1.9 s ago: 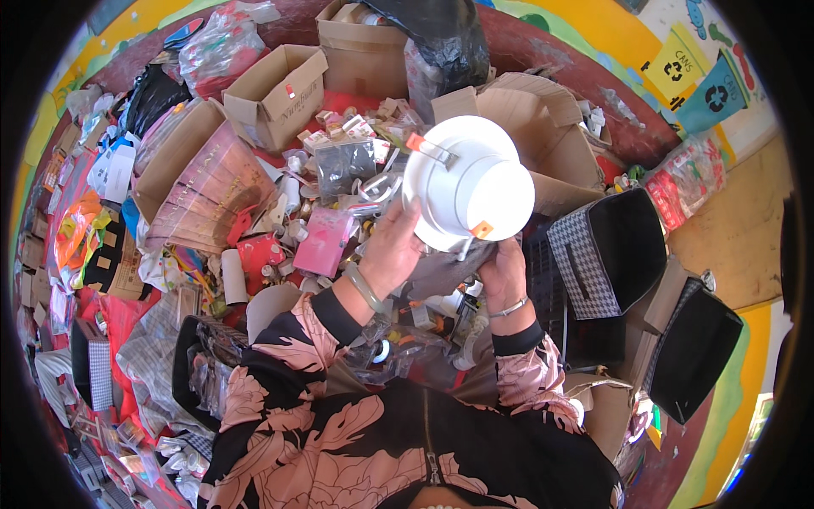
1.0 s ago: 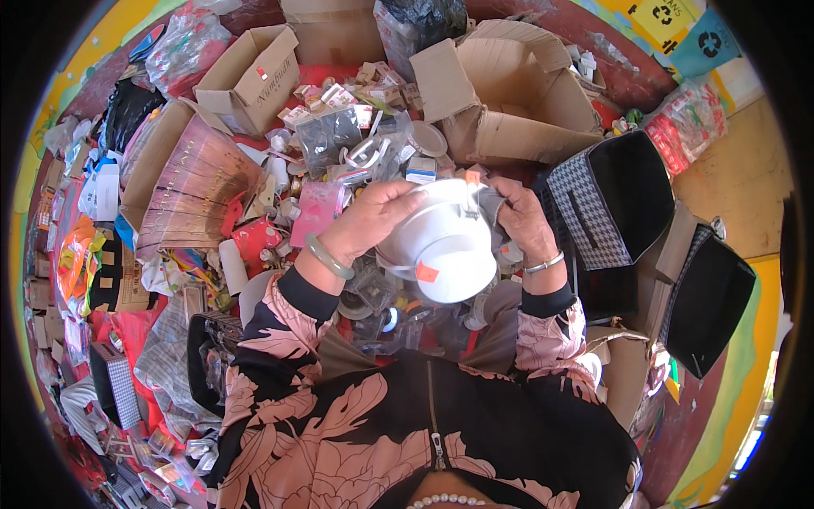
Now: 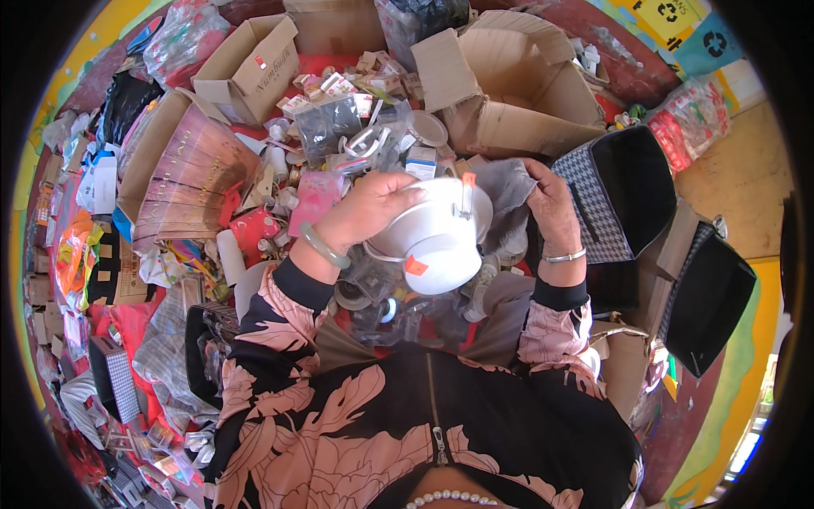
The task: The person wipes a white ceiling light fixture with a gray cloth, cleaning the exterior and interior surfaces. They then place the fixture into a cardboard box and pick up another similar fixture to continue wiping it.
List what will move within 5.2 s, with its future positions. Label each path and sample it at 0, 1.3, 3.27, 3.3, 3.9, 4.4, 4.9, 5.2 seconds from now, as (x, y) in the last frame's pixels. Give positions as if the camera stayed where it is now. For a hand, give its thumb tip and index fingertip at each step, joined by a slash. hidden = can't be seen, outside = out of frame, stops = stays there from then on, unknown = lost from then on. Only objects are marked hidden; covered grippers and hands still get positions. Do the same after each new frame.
white round ceiling light fixture: (430, 232) (446, 192) (408, 159) (413, 158) (420, 160) (394, 143) (422, 151) (440, 174)
gray cloth: (505, 197) (507, 190) (523, 156) (497, 163) (494, 159) (499, 184) (489, 197) (509, 194)
left hand: (424, 197)/(425, 199) (376, 144)/(382, 140) (355, 131)/(368, 151) (361, 132)/(374, 154) (360, 137)/(382, 147) (322, 142)/(344, 133) (335, 137)/(361, 127) (352, 142)/(379, 147)
right hand: (514, 186)/(505, 169) (509, 184)/(498, 170) (534, 168)/(526, 137) (497, 177)/(504, 139) (499, 148)/(501, 137) (527, 164)/(514, 154) (510, 187)/(488, 150) (509, 180)/(496, 162)

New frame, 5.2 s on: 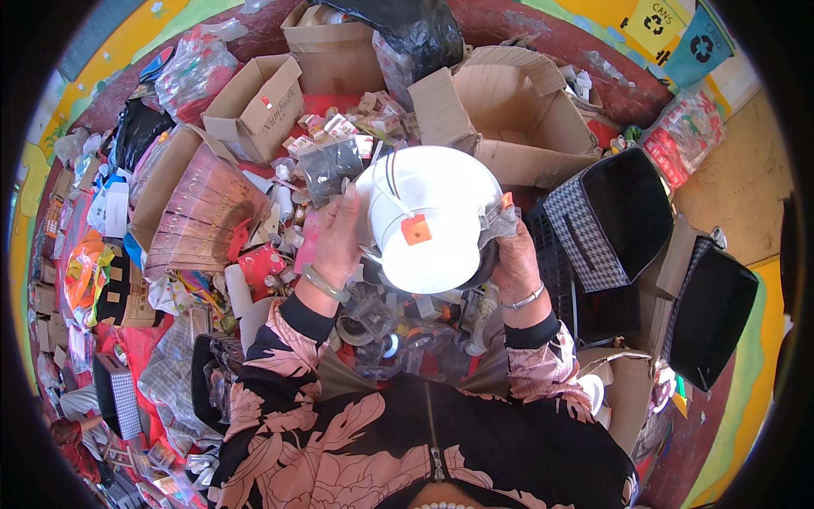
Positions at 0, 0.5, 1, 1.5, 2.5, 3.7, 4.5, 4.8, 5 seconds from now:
white round ceiling light fixture: (429, 216) (429, 218) (423, 211) (419, 218) (421, 238) (408, 206) (390, 198) (382, 185) (387, 186)
gray cloth: (495, 232) (500, 226) (489, 228) (489, 230) (487, 227) (537, 208) (450, 216) (462, 240) (508, 240)
left hand: (348, 188)/(373, 192) (350, 195)/(376, 193) (351, 191)/(370, 196) (341, 191)/(365, 195) (361, 203)/(368, 211) (355, 191)/(362, 186) (337, 191)/(361, 174) (323, 187)/(344, 164) (328, 184)/(347, 164)
right hand: (494, 219)/(483, 202) (487, 216)/(488, 198) (493, 225)/(480, 201) (485, 224)/(474, 206) (475, 225)/(472, 212) (572, 196)/(570, 183) (456, 236)/(450, 196) (469, 232)/(474, 208) (550, 204)/(543, 189)

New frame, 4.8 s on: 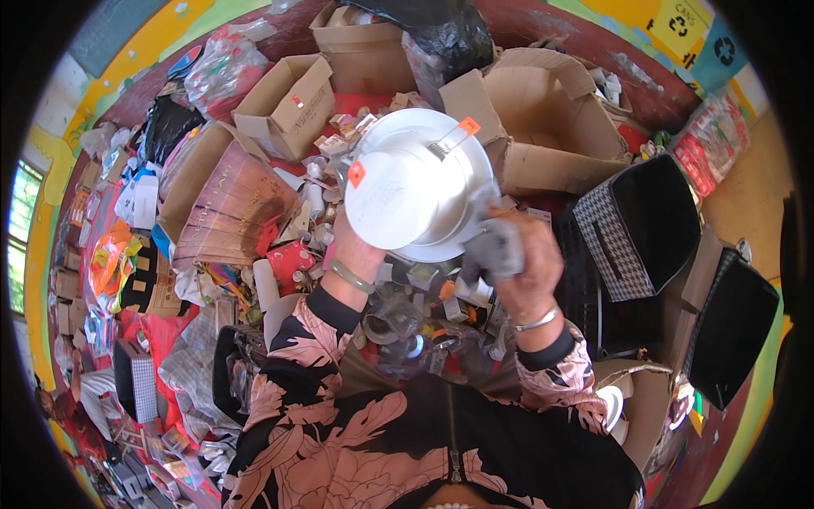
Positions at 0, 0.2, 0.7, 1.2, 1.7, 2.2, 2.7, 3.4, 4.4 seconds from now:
white round ceiling light fixture: (415, 186) (419, 187) (443, 198) (442, 216) (436, 197) (434, 168) (442, 189) (419, 162) (467, 195)
gray cloth: (491, 244) (537, 246) (471, 288) (459, 274) (466, 259) (436, 255) (496, 238) (432, 243) (535, 184)
left hand: (355, 186)/(377, 164) (360, 184)/(380, 164) (389, 197)/(403, 186) (378, 196)/(390, 205) (362, 186)/(386, 192) (366, 179)/(387, 171) (372, 183)/(394, 176) (378, 176)/(389, 164) (440, 223)/(440, 205)
right hand: (498, 236)/(504, 212) (580, 211)/(573, 195) (466, 275)/(469, 230) (450, 265)/(450, 226) (451, 250)/(475, 204) (442, 247)/(474, 196) (529, 224)/(514, 181) (453, 234)/(448, 200) (525, 192)/(527, 174)

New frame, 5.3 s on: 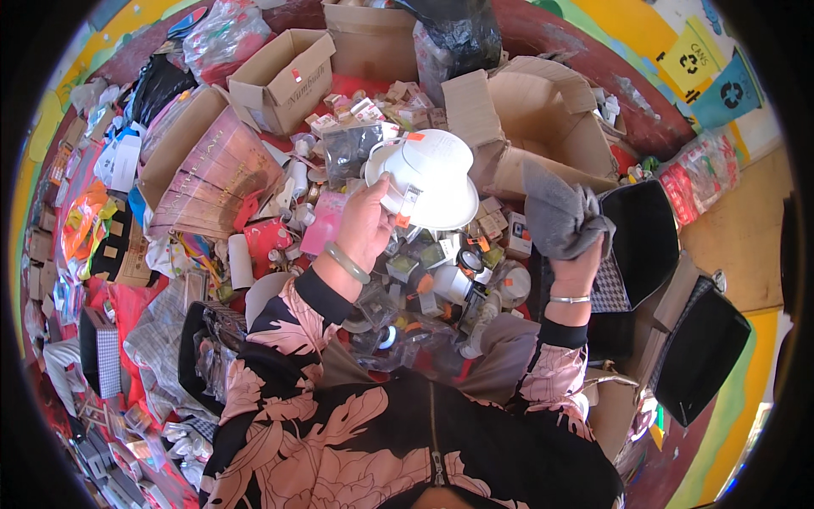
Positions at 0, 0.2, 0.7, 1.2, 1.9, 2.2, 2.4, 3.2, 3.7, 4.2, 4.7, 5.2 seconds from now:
white round ceiling light fixture: (425, 178) (426, 171) (433, 164) (430, 159) (433, 163) (412, 147) (402, 138) (432, 139) (439, 139) (431, 160) (443, 161) (422, 149)
gray cloth: (563, 214) (545, 198) (554, 222) (486, 218) (516, 223) (516, 240) (486, 263) (442, 231) (444, 220) (450, 222) (442, 218) (446, 233)
left hand: (386, 177)/(398, 175) (381, 170)/(395, 166) (390, 168)/(403, 161) (405, 179)/(408, 169) (409, 178)/(410, 164) (393, 167)/(391, 150) (381, 159)/(377, 139) (412, 176)/(411, 157) (413, 174)/(414, 159) (403, 174)/(405, 160) (411, 177)/(416, 163) (394, 167)/(394, 152)
right hand: (586, 215)/(564, 199) (596, 218)/(578, 191) (576, 226)/(575, 200) (473, 213)/(479, 194) (516, 214)/(518, 196) (512, 237)/(511, 213) (512, 248)/(512, 226) (466, 234)/(469, 188) (454, 254)/(436, 243) (450, 263)/(439, 257) (443, 259)/(421, 253) (476, 240)/(461, 233)

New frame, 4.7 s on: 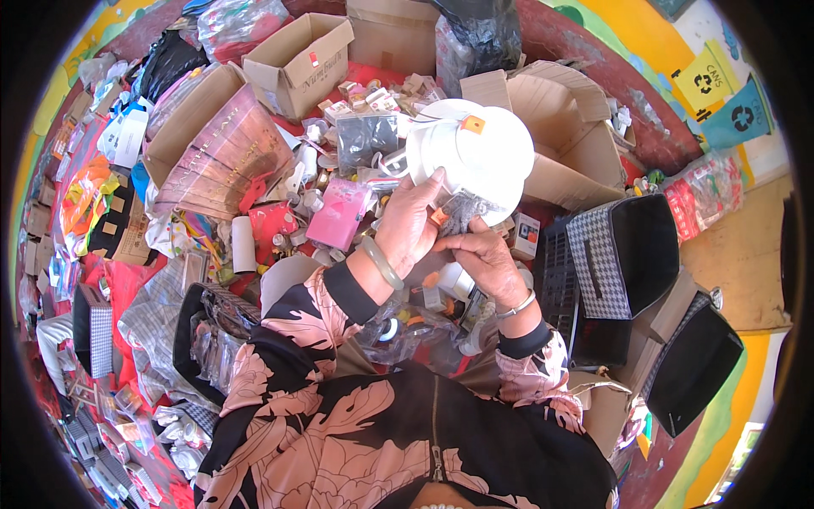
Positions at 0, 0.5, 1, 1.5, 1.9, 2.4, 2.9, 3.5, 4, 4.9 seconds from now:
white round ceiling light fixture: (471, 158) (451, 144) (457, 147) (462, 148) (456, 135) (488, 160) (496, 206) (476, 202) (470, 244) (499, 191)
gray cloth: (463, 214) (464, 229) (462, 214) (522, 216) (495, 214) (520, 226) (563, 213) (568, 219) (528, 237) (543, 226)
left hand: (438, 171)/(443, 157) (422, 159)/(421, 144) (422, 162)/(426, 150) (417, 162)/(422, 142) (408, 157)/(414, 137) (452, 192)/(459, 163) (441, 218)/(455, 196) (414, 174)/(432, 171) (445, 213)/(450, 214) (455, 192)/(447, 177)
right hand: (460, 255)/(440, 247) (493, 239)/(479, 230) (462, 245)/(451, 243) (550, 216)/(544, 207) (525, 210)/(533, 186) (510, 217)/(533, 205) (555, 221)/(573, 202) (586, 219)/(593, 196) (528, 246)/(531, 215) (541, 221)/(552, 201)

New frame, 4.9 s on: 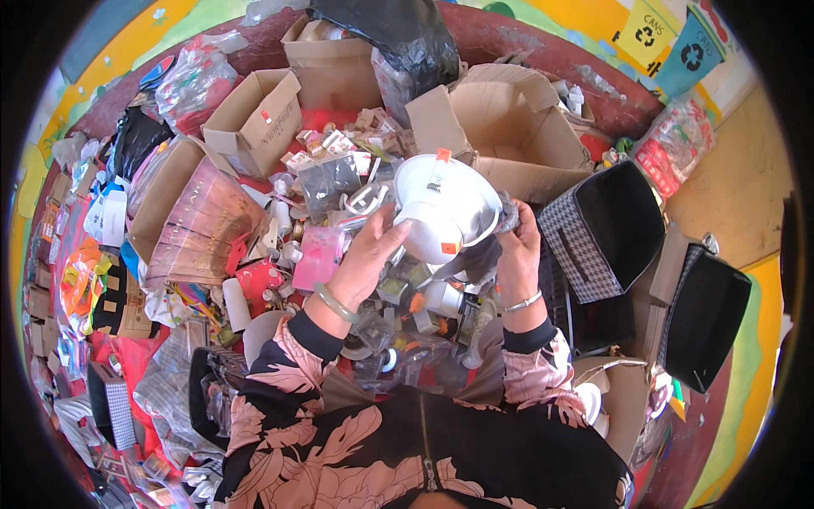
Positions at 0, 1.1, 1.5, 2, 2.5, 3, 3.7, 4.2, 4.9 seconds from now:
white round ceiling light fixture: (445, 207) (398, 203) (436, 243) (418, 244) (434, 256) (434, 244) (432, 236) (406, 231) (382, 213)
gray cloth: (499, 229) (516, 249) (469, 221) (462, 227) (462, 197) (420, 258) (417, 238) (486, 244) (401, 257)
left hand: (399, 220)/(396, 207) (340, 214)/(364, 179) (401, 250)/(415, 208) (375, 231)/(399, 218) (422, 254)/(430, 218) (387, 222)/(411, 223) (391, 219)/(410, 215) (351, 208)/(378, 199) (330, 204)/(351, 194)
right hand: (495, 224)/(501, 203) (550, 220)/(555, 198) (480, 221)/(483, 197) (464, 246)/(465, 236) (450, 212)/(457, 194) (440, 298)/(427, 295) (420, 268)/(413, 260) (507, 224)/(501, 212) (423, 272)/(416, 268)

